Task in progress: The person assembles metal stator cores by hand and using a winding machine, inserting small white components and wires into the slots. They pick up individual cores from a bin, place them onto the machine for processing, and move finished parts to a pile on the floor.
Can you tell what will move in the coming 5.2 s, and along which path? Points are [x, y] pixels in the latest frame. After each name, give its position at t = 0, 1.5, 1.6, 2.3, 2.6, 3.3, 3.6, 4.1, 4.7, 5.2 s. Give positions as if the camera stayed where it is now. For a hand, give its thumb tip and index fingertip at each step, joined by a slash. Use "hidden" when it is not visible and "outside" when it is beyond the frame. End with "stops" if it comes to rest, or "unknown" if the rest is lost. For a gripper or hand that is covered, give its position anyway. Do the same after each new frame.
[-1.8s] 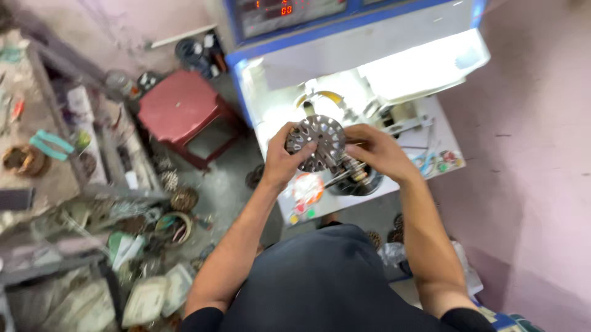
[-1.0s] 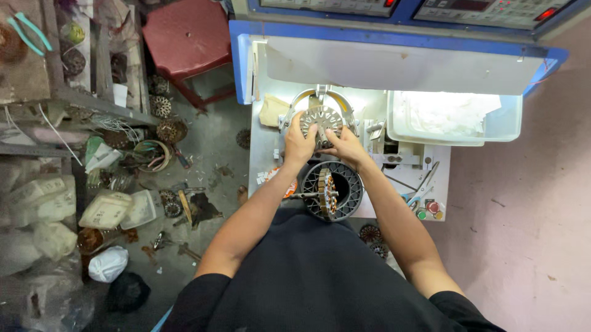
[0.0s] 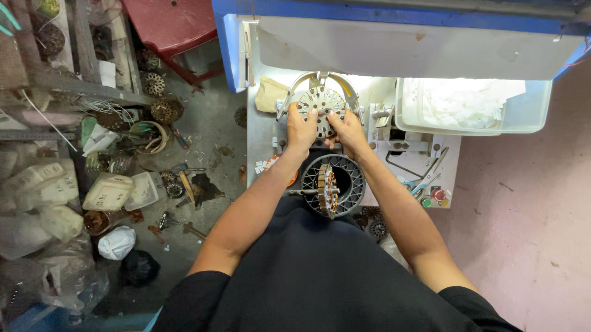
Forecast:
left hand: [314, 111]/[302, 100] [334, 140]/[336, 136] [331, 134]/[333, 130] [318, 128]/[316, 122] [317, 128]/[314, 120] [311, 129]/[310, 120] [313, 129]/[313, 123] [317, 130]/[316, 127] [316, 127]/[319, 127] [312, 127]/[315, 126]
right hand: [328, 112]/[323, 113] [342, 159]/[341, 157] [336, 151]/[336, 147] [332, 159]/[332, 153] [331, 158]/[329, 153] [321, 154]/[316, 153] [321, 154]/[314, 155] [323, 157]/[317, 159] [323, 154]/[327, 155] [317, 154]/[323, 161]

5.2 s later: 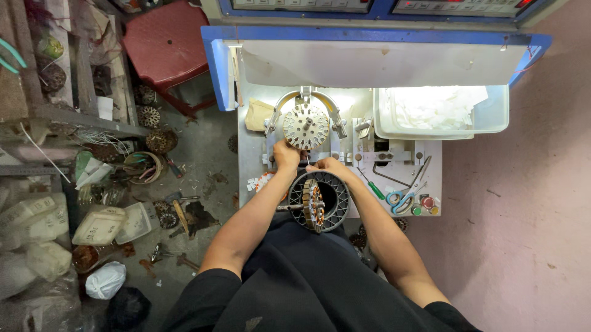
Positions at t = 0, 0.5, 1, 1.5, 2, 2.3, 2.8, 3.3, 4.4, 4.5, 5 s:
small hex key: [308, 160] [307, 161] [307, 160] [306, 162] [310, 162] [343, 183] [350, 183] [339, 178] hidden hidden hidden
left hand: [300, 142]/[303, 141] [297, 143]/[302, 142] [299, 142]/[300, 141] [301, 145]/[298, 141] [306, 150]/[306, 144] [312, 153]/[280, 121] [312, 151]/[284, 119] [268, 204]/[255, 200] [270, 220]/[259, 204] [271, 213]/[260, 199] [319, 151]/[303, 123]
right hand: [306, 168]/[313, 175] [302, 170]/[317, 176] [306, 167]/[311, 172] [305, 171]/[314, 171] [312, 171]/[324, 172] [349, 193]/[359, 195] [358, 198]/[371, 205] [339, 198]/[339, 186] [296, 82]/[294, 81] [292, 86]/[291, 85] [340, 136]/[338, 131]

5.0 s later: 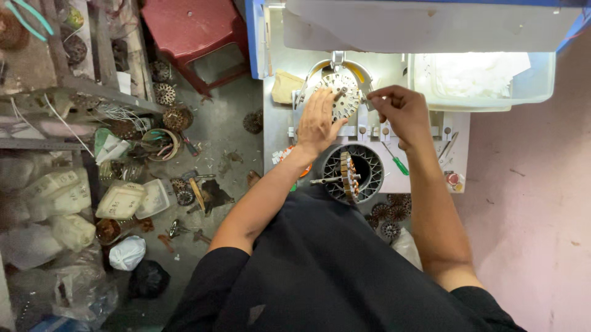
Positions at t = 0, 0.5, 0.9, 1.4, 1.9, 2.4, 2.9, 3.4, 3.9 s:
slotted metal stator core: [336, 96] [335, 93] [337, 81] stops
thin copper wire: [368, 97] [364, 131] [359, 134] [342, 143] [350, 144] [355, 143] [355, 151] [353, 155] [338, 146]
left hand: [347, 119]/[333, 90] [344, 118]/[332, 89] [323, 141]/[313, 126] [290, 184]/[280, 166] [288, 176]/[275, 175] [286, 177]/[273, 176] [287, 177]/[273, 176] [287, 176]/[272, 174] [339, 128]/[341, 129]
right hand: [373, 102]/[371, 96] [372, 136]/[367, 131] [369, 141]/[363, 136] [354, 149]/[346, 144] [360, 149]/[354, 144] [366, 149]/[358, 143] [366, 156]/[358, 152] [363, 160]/[354, 158] [345, 172]/[340, 166]

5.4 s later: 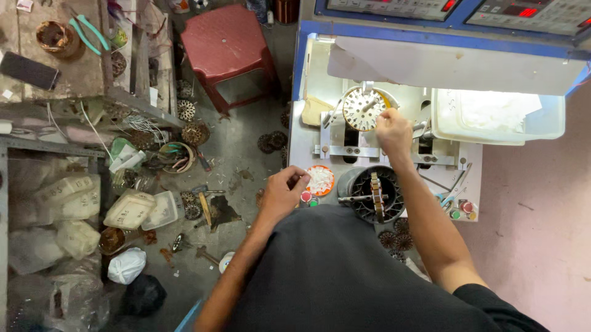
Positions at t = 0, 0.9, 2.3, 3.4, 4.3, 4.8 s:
thin copper wire: [345, 144] [339, 138] [334, 142] [381, 170] [362, 153] [360, 151]
left hand: [309, 177]/[306, 176] [293, 181]/[291, 181] [302, 188]/[299, 187] [371, 166]/[371, 164] [353, 129]/[354, 128] [352, 130]/[352, 131]
right hand: [379, 119]/[378, 120] [385, 99]/[385, 97] [366, 106]/[366, 108] [386, 178]/[387, 178] [368, 156]/[371, 153] [366, 152]/[363, 159]

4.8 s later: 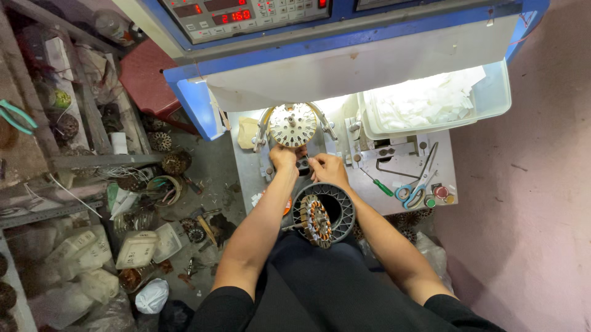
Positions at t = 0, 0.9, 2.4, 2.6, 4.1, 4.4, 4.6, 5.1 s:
left hand: [295, 138]/[295, 138] [293, 141]/[295, 141] [295, 140]/[297, 141] [296, 141]/[296, 140] [126, 294]/[164, 276] unknown
right hand: [310, 160]/[310, 167] [306, 165]/[308, 162] [304, 166]/[309, 165] [305, 167]/[308, 166] [347, 198]/[349, 197] [328, 216]/[341, 215] [321, 231]/[331, 232] [291, 236]/[301, 242]

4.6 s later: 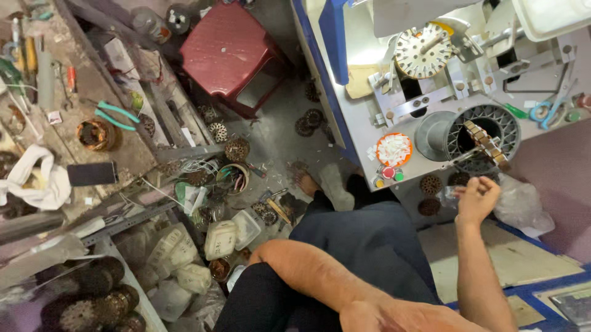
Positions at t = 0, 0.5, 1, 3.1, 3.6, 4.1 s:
right hand: [474, 177]/[485, 176] [481, 176]/[500, 179] outside unknown

